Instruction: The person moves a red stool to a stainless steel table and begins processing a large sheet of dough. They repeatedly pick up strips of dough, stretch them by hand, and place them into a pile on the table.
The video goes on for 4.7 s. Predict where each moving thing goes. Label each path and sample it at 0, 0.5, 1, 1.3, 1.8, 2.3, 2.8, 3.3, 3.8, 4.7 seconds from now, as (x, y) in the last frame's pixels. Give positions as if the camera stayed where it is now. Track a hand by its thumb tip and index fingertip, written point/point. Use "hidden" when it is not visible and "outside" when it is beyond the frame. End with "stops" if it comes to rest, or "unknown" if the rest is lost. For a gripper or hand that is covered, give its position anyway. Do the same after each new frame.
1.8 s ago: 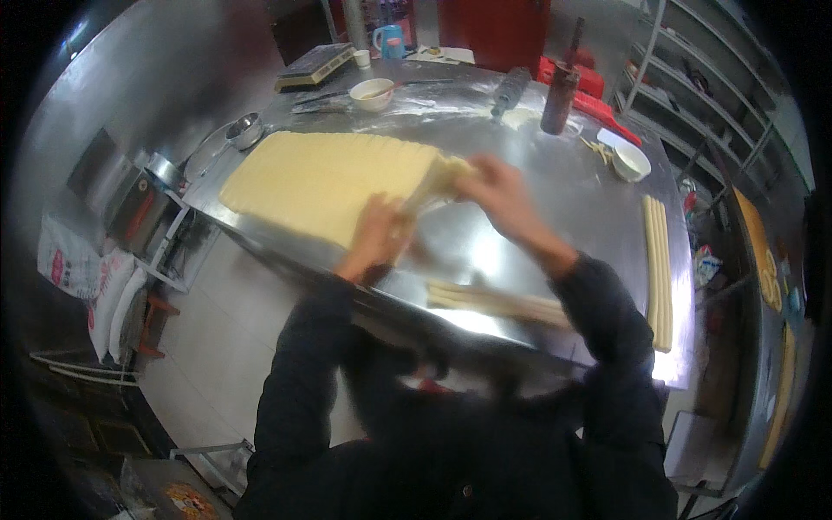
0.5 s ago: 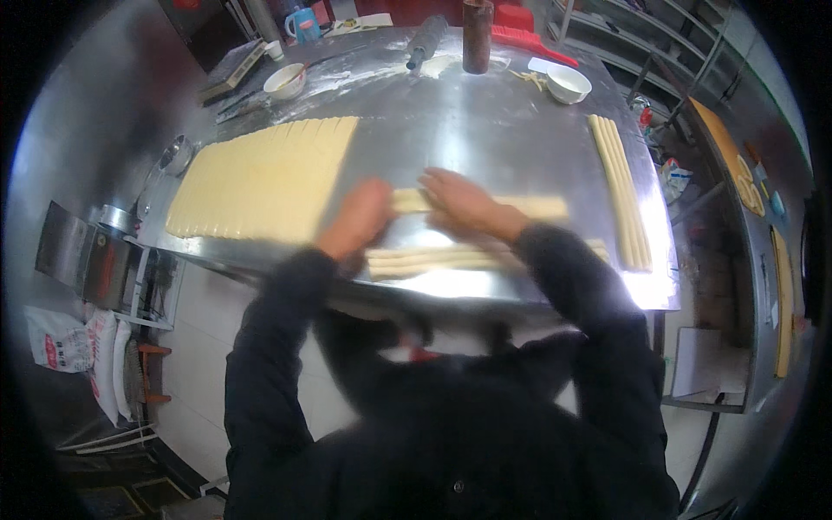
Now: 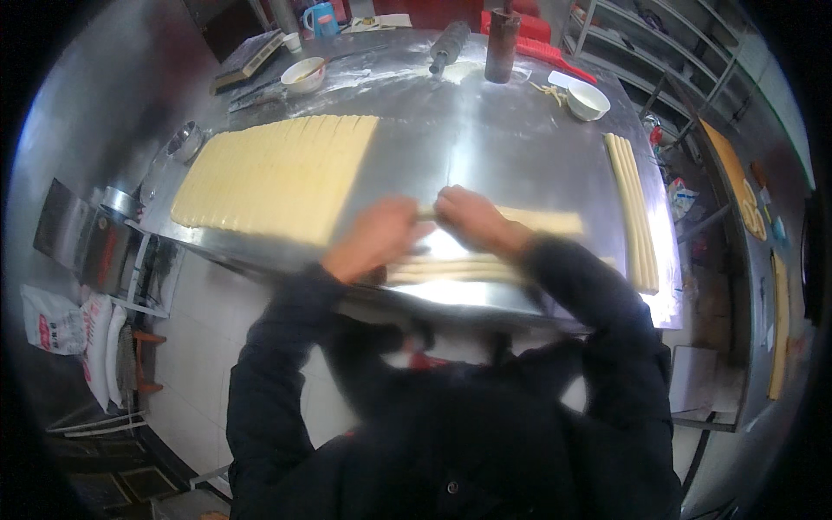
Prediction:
pale yellow dough strip: (504, 218) (473, 218) (469, 220) (483, 222) (500, 223) (504, 220) (476, 231) (495, 235) (503, 237) (482, 234)
left hand: (425, 235)/(415, 215) (458, 258)/(441, 215) (526, 262)/(509, 214) (543, 269)/(528, 218) (576, 275)/(562, 226) (453, 226)/(448, 210) (411, 236)/(409, 225) (398, 235)/(395, 223) (406, 235)/(401, 232) (432, 242)/(429, 235)
right hand: (443, 223)/(444, 210) (495, 229)/(495, 218) (529, 232)/(526, 218) (551, 234)/(549, 222) (592, 245)/(591, 235) (576, 238)/(575, 216) (534, 241)/(539, 226) (416, 239)/(420, 227) (425, 236)/(431, 230) (500, 240)/(505, 236)

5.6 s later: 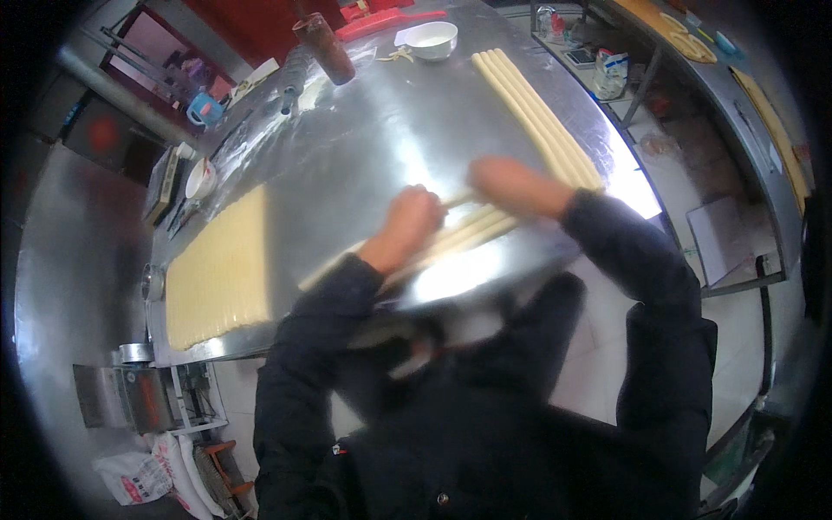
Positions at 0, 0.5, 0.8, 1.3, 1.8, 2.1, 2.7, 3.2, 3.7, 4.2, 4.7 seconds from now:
pale yellow dough strip: (454, 201) (407, 226) (409, 227) (393, 233) (352, 270) (394, 241) (420, 225) (417, 242) (427, 237) (413, 237) hidden
bundle of dough ropes: (449, 242) (449, 242) (449, 242) (449, 242) (449, 242) (449, 242) (458, 243) (435, 250) (431, 252) (441, 240) (423, 245)
left hand: (441, 211)/(432, 212) (489, 193)/(480, 190) (482, 198)/(474, 197) (326, 287)/(324, 281) (315, 293)/(315, 283) (312, 288)/(316, 279) (341, 320)/(319, 282) (348, 321)/(324, 277) (525, 225)/(516, 180) (523, 229)/(514, 189) (355, 310)/(335, 271)
right hand: (478, 197)/(480, 191) (510, 180)/(509, 176) (522, 183)/(517, 176) (504, 192)/(509, 185) (359, 276)/(359, 260) (326, 276)/(332, 275) (345, 315)/(326, 279) (510, 233)/(493, 188) (541, 218)/(528, 171) (555, 213)/(529, 172) (425, 189)/(414, 147)

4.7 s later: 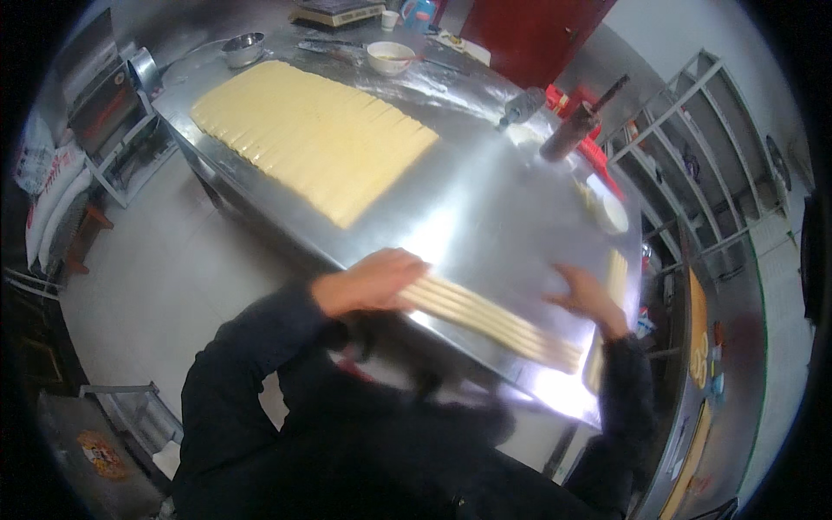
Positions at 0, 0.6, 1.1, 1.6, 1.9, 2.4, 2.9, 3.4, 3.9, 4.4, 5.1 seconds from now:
pale yellow dough strip: (387, 178) (384, 182) (383, 170) (410, 193) (468, 201) (517, 281) (511, 278) (514, 277) (518, 280) (487, 257) (519, 283)
bundle of dough ropes: (484, 316) (456, 314) stops
left hand: (408, 309)/(430, 267) (398, 308)/(414, 258) (380, 251)/(374, 207) (354, 190)/(358, 178) (372, 183)/(370, 179) (453, 264)/(451, 236) (422, 234)/(427, 222) (435, 235)/(436, 232) (439, 230)/(442, 226) (450, 245)/(455, 239) (485, 269)/(494, 257)
right hand: (543, 298)/(556, 265) (419, 140)/(431, 136) (415, 140)/(419, 131) (450, 201)/(454, 189) (547, 209)/(536, 202) (575, 305)/(584, 301) (441, 248)/(449, 229) (452, 253)/(452, 237) (460, 251)/(458, 230) (488, 272)/(490, 263) (523, 303)/(524, 292)

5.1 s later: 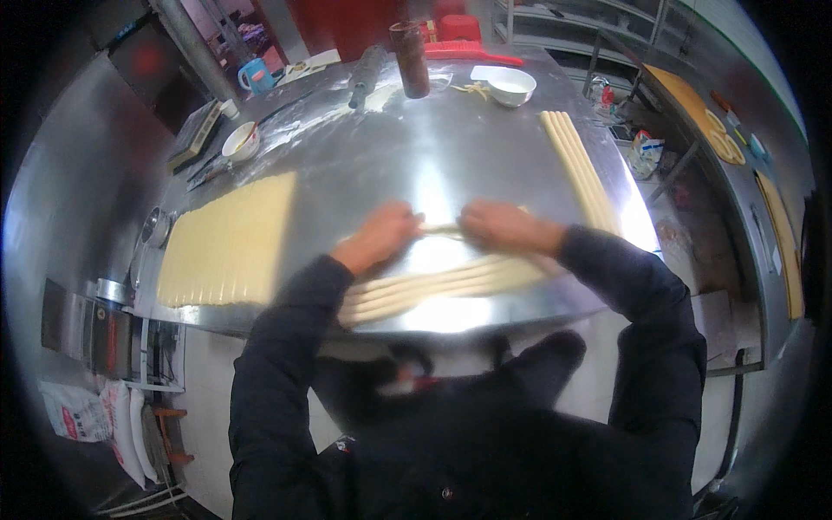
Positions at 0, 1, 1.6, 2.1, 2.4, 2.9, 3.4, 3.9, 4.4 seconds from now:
pale yellow dough strip: (442, 230) (434, 229) (452, 226) (412, 240) (440, 234) (432, 237) (446, 234) (405, 239) (428, 236)
left hand: (421, 237)/(424, 219) (507, 231)/(508, 200) (396, 241)/(397, 227) (359, 263)/(356, 251) (352, 267)/(352, 256) (353, 262)/(348, 257) (355, 260)/(352, 257) (381, 254)/(374, 253) (395, 254)/(391, 248)
right hand: (473, 239)/(467, 229) (534, 230)/(528, 217) (519, 226)/(516, 212) (474, 244)/(471, 219) (374, 264)/(373, 248) (366, 259)/(371, 249) (387, 250)/(389, 242) (421, 245)/(424, 239) (450, 240)/(453, 233)

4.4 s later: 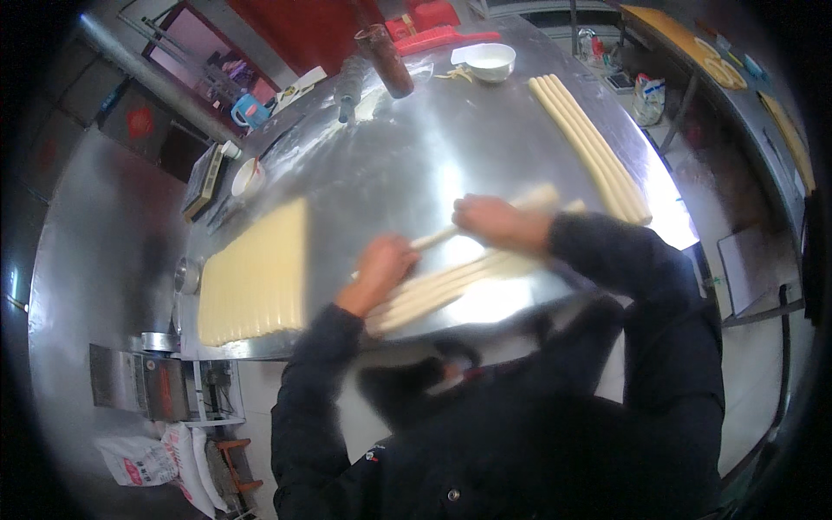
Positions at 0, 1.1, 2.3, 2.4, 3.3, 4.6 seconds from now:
pale yellow dough strip: (439, 235) (507, 214) (466, 228) (464, 225) (426, 262) (462, 258)
left hand: (412, 259)/(408, 254) (487, 230)/(477, 228) (556, 199)/(552, 201) (560, 198)/(559, 200) (367, 289)/(370, 283) (353, 304)/(357, 277)
right hand: (462, 235)/(463, 227) (541, 205)/(542, 199) (574, 196)/(574, 192) (582, 193)/(581, 190) (447, 263)/(449, 248) (564, 181)/(551, 185)

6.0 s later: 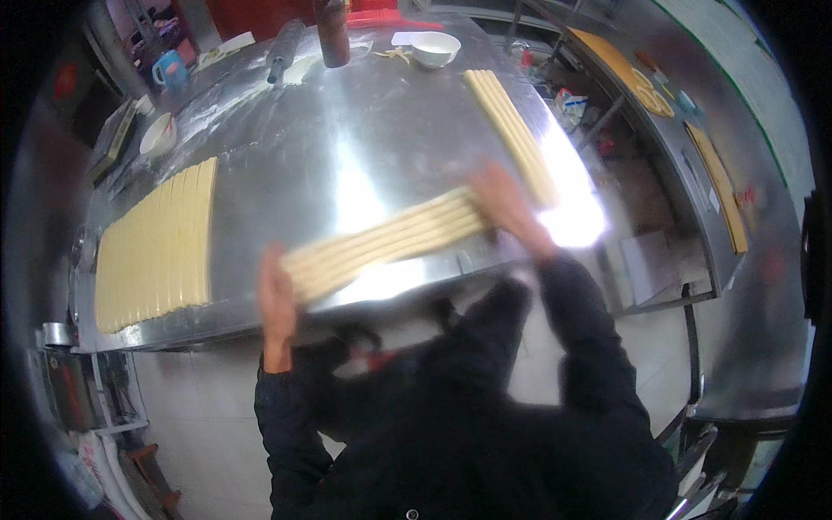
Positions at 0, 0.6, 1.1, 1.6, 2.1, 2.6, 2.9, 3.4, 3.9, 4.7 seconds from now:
pale yellow dough strip: hidden hidden hidden hidden (192, 233) (192, 233) (197, 215) (209, 214) (166, 236) (211, 227)
bundle of dough ropes: (383, 242) (388, 245) (378, 260) (373, 265) (367, 260) (308, 271) stops
left hand: (281, 268)/(272, 243) (261, 272)/(267, 242) (265, 268)/(264, 238) (271, 262)/(274, 234) (278, 257)/(277, 232) (233, 266)/(195, 252) (232, 276)/(188, 255) (235, 279)/(189, 258) (231, 277)/(186, 258) (195, 277)/(194, 272)
right hand: (467, 189)/(476, 162) (534, 180)/(524, 168) (517, 179)/(507, 167) (515, 181)/(505, 165) (515, 180)/(512, 162) (331, 137)/(333, 116) (221, 170)/(225, 152) (216, 169)/(220, 163) (198, 196)/(196, 185) (285, 147)/(280, 143)

